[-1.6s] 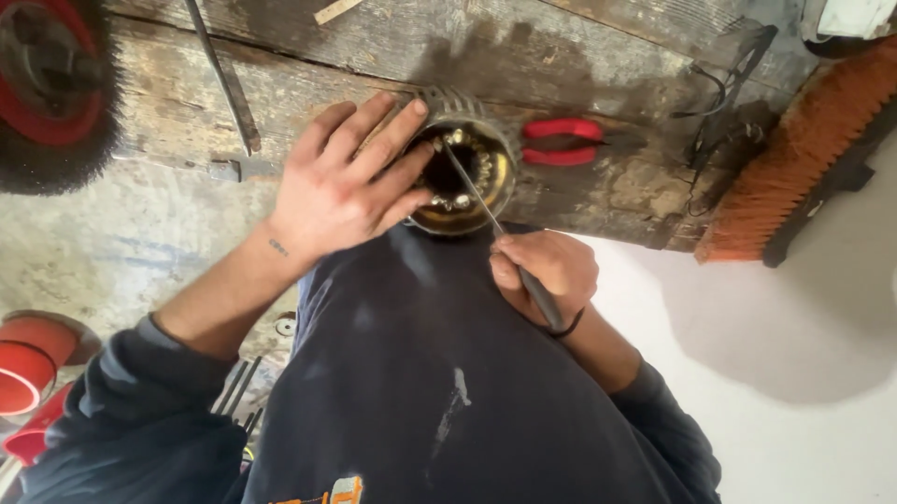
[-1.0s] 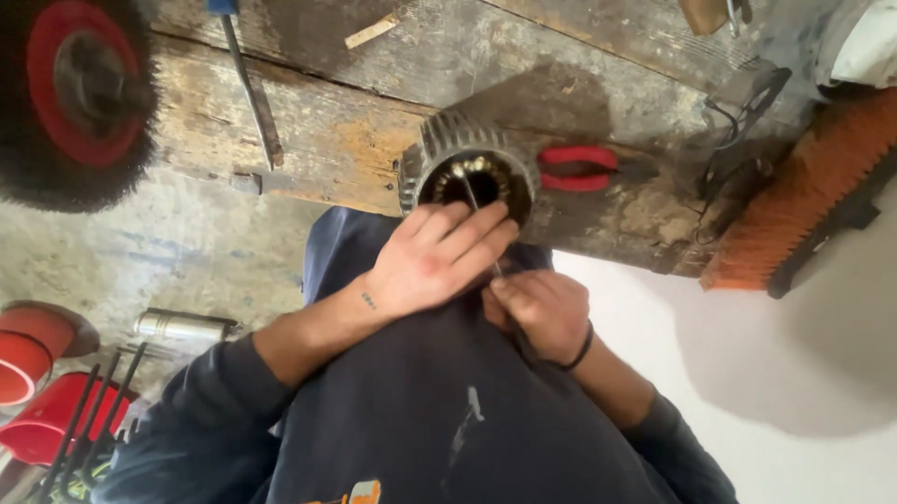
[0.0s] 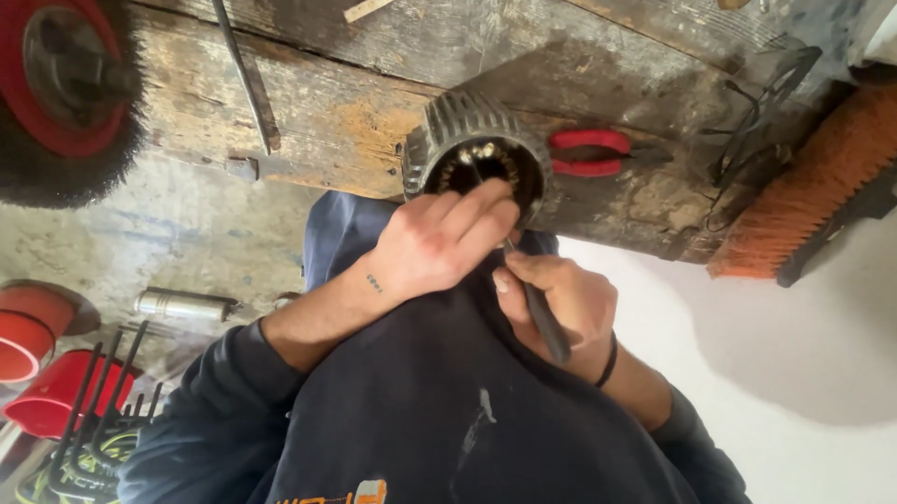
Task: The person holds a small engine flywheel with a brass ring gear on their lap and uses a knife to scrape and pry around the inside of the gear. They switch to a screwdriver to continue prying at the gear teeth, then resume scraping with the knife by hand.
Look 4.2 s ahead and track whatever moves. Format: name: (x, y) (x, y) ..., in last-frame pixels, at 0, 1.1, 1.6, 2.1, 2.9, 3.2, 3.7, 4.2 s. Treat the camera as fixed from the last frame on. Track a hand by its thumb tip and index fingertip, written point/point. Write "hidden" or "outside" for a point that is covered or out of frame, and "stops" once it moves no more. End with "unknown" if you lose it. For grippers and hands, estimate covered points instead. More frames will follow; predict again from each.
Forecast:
round finned metal housing with toothed inner ring: (476, 165) (496, 172) (497, 163) (500, 166) (512, 171) (520, 178) (505, 164) (493, 145)
knife with dark wooden handle: (513, 258) (497, 274) (497, 268) (488, 291) (496, 253) (562, 252) (594, 178) (542, 164)
left hand: (495, 232)/(505, 203) (485, 236)/(500, 218) (482, 240)/(502, 221) (479, 216)/(496, 187) (473, 204)/(484, 155) (479, 199)/(484, 151) (472, 197)/(479, 149) (470, 199)/(479, 144)
right hand: (495, 274)/(517, 269) (477, 292)/(490, 284) (474, 289)/(491, 280) (467, 257)/(483, 249) (481, 227)/(488, 222) (561, 274)/(570, 258) (577, 169)/(579, 162) (511, 140)/(543, 152)

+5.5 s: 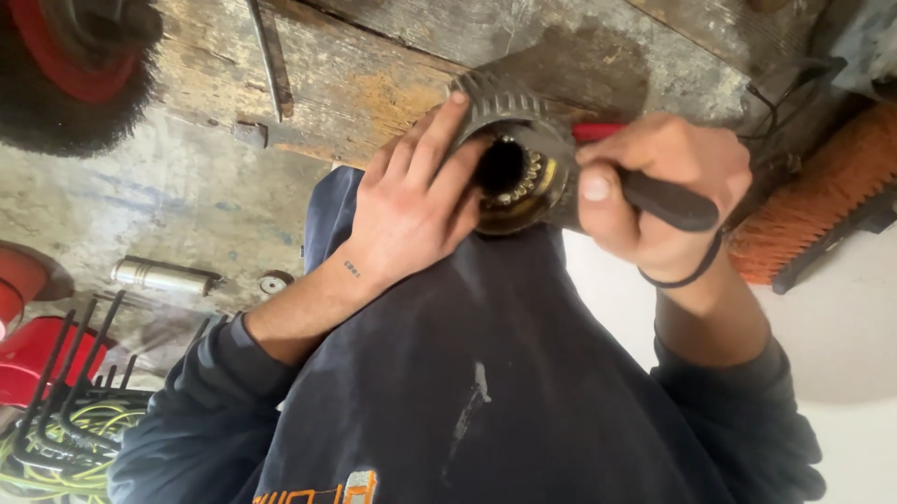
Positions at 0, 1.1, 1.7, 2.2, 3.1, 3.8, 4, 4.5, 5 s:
round finned metal housing with toothed inner ring: (506, 155) (496, 161) (498, 173) (498, 173) (426, 179) (432, 152) (431, 140) (427, 126) (426, 129)
knife with dark wooden handle: (596, 171) (509, 202) (717, 57) outside outside stops
screwdriver with black and orange handle: hidden hidden hidden hidden outside (638, 156) (575, 150) (526, 168) (498, 141)
left hand: (471, 193)/(479, 139) (461, 210)/(461, 167) (338, 166)/(333, 135) (362, 173)/(349, 151) (417, 194)/(410, 151) (427, 177)/(426, 130) (433, 174)/(416, 123) stops
right hand: (585, 166)/(600, 156) (509, 223)/(528, 216) (612, 178)/(678, 112) (574, 76)/(596, 55) outside (597, 171)/(631, 116) (527, 159)/(559, 113) (493, 178)/(488, 143) (463, 161)/(456, 125)

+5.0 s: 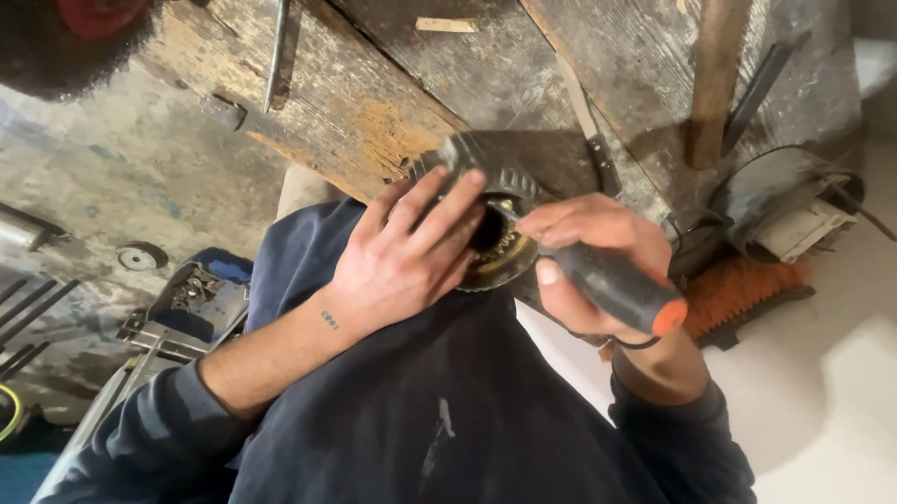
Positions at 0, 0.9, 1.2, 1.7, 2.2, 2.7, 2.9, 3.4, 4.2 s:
round finned metal housing with toothed inner ring: (484, 217) (491, 223) (498, 251) (509, 269) (505, 257) (512, 253) (511, 254) (516, 258) (525, 258)
screwdriver with black and orange handle: (582, 266) (624, 284) (670, 317) (656, 313) (664, 290) (693, 225) (676, 200) (656, 179) (647, 173)
left hand: (466, 256)/(475, 206) (461, 254)/(469, 220) (468, 243)/(479, 212) (465, 228)/(470, 221) (458, 217)/(469, 213) (467, 224)/(481, 216) (469, 222)/(483, 215) (471, 222)/(485, 220) (473, 234)/(483, 224)
right hand: (537, 266)/(553, 242) (575, 278)/(588, 257) (650, 318)/(661, 294) (629, 306)/(642, 293) (649, 288)/(664, 271) (678, 219)/(690, 201) (658, 194)/(681, 176) (649, 168)/(658, 153) (628, 181)/(662, 172)

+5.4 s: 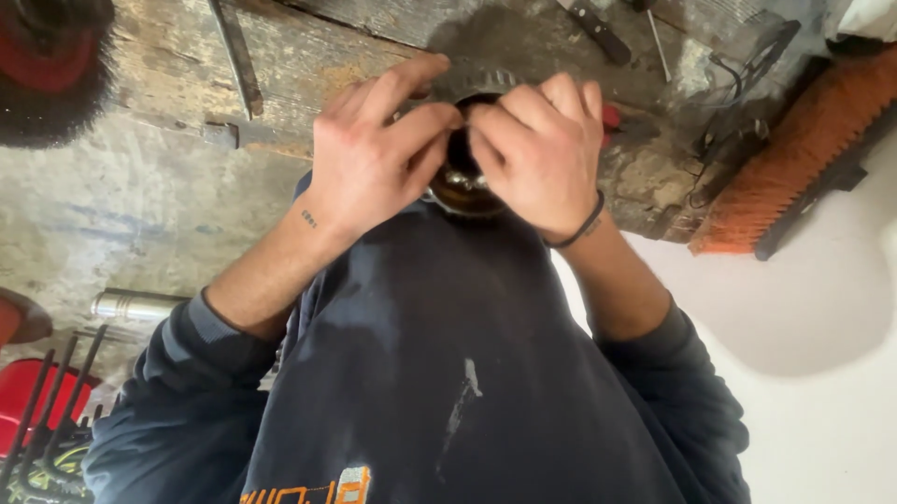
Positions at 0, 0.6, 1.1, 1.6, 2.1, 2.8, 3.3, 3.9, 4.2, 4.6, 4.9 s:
round finned metal housing with toothed inner ring: (468, 143) (465, 137) (467, 139) (446, 143) (495, 155) (506, 152) (505, 151) (496, 146) (508, 146) (517, 147) (518, 156)
knife with dark wooden handle: (589, 22) (589, 22) (589, 22) (582, 52) (600, 238) (611, 236) (625, 217) (623, 210) (621, 207) (620, 202) (692, 275)
left hand: (440, 134)/(449, 118) (437, 131)/(451, 108) (437, 120)/(460, 65) (429, 113)/(451, 57) (462, 118)/(502, 80) (481, 110)/(497, 96) (489, 112)/(505, 99) (496, 107)/(530, 83) (501, 101)/(521, 75) (502, 99)/(525, 73) (497, 88)/(519, 59)
right hand: (476, 124)/(476, 116) (490, 113)/(495, 116) (583, 88)/(593, 81) (573, 57)/(591, 29) (566, 251)/(574, 225) (566, 223)/(571, 208) (578, 194)/(583, 205) (513, 143)/(521, 152) (536, 182)/(541, 181) (558, 211)/(560, 205) (610, 261)/(625, 248)

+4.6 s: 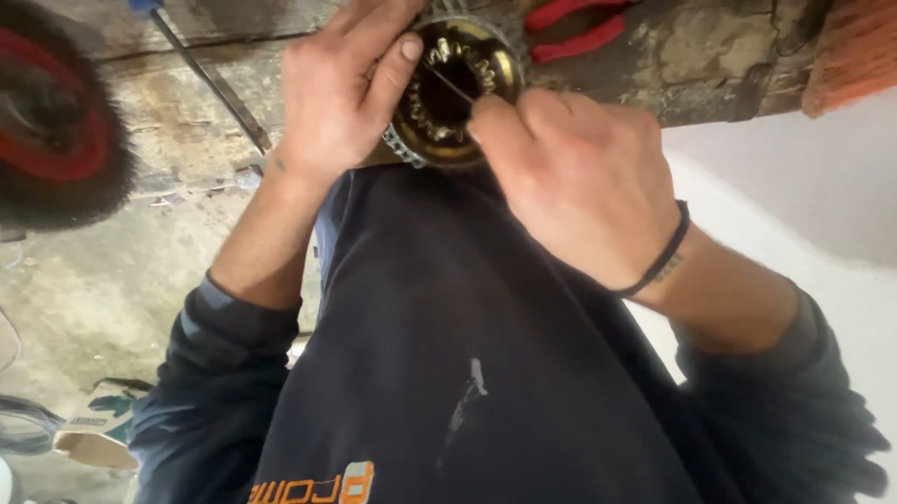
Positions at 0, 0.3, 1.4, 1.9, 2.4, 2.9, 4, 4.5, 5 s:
round finned metal housing with toothed inner ring: (451, 87) (447, 96) (458, 92) (456, 85) (450, 83) (434, 78) (450, 73) (458, 66) (463, 69)
knife with dark wooden handle: (460, 92) (541, 139) (532, 136) (499, 119) (455, 99) hidden (488, 61) (495, 46) (470, 28)
left hand: (404, 45)/(415, 3) (377, 37)/outside (395, 105)/(413, 69) (394, 103)/(412, 55) (391, 102)/(409, 52) (395, 104)/(406, 42) (401, 99)/(411, 56) (405, 101)/(417, 55) (410, 96)/(422, 69)
right hand: (499, 135)/(495, 128) (575, 167)/(587, 144) (543, 163)/(556, 147) (521, 162)/(528, 144) (489, 139)/(500, 139) (454, 117)/(460, 103) (553, 123)/(539, 103) (552, 131)/(540, 105) (534, 124)/(523, 94)

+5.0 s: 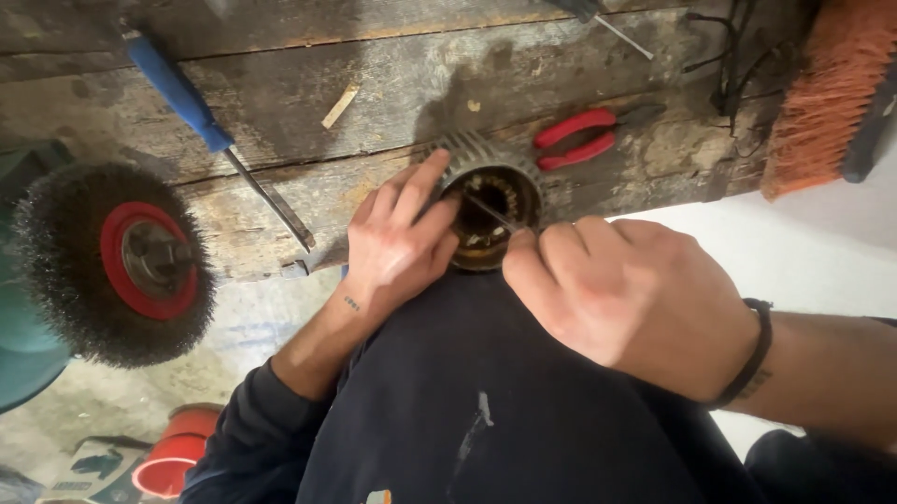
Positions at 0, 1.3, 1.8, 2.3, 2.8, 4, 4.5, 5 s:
round finned metal housing with toothed inner ring: (485, 202) (459, 158) (460, 250) (467, 188) (480, 211) (482, 208) (484, 200) (487, 199)
knife with dark wooden handle: (507, 224) hidden hidden hidden (513, 237) (533, 254) (541, 269) (541, 267)
left hand: (443, 220)/(454, 202) (448, 219)/(451, 185) (433, 224)/(455, 187) (439, 222)/(455, 189) (438, 222)/(456, 187) stops
right hand: (548, 267)/(540, 247) (483, 238)/(496, 223) (488, 231)/(507, 229) (499, 256)/(513, 253) (524, 259)/(536, 247) (549, 286)/(545, 269) (550, 296)/(556, 281) (547, 295)/(554, 282)

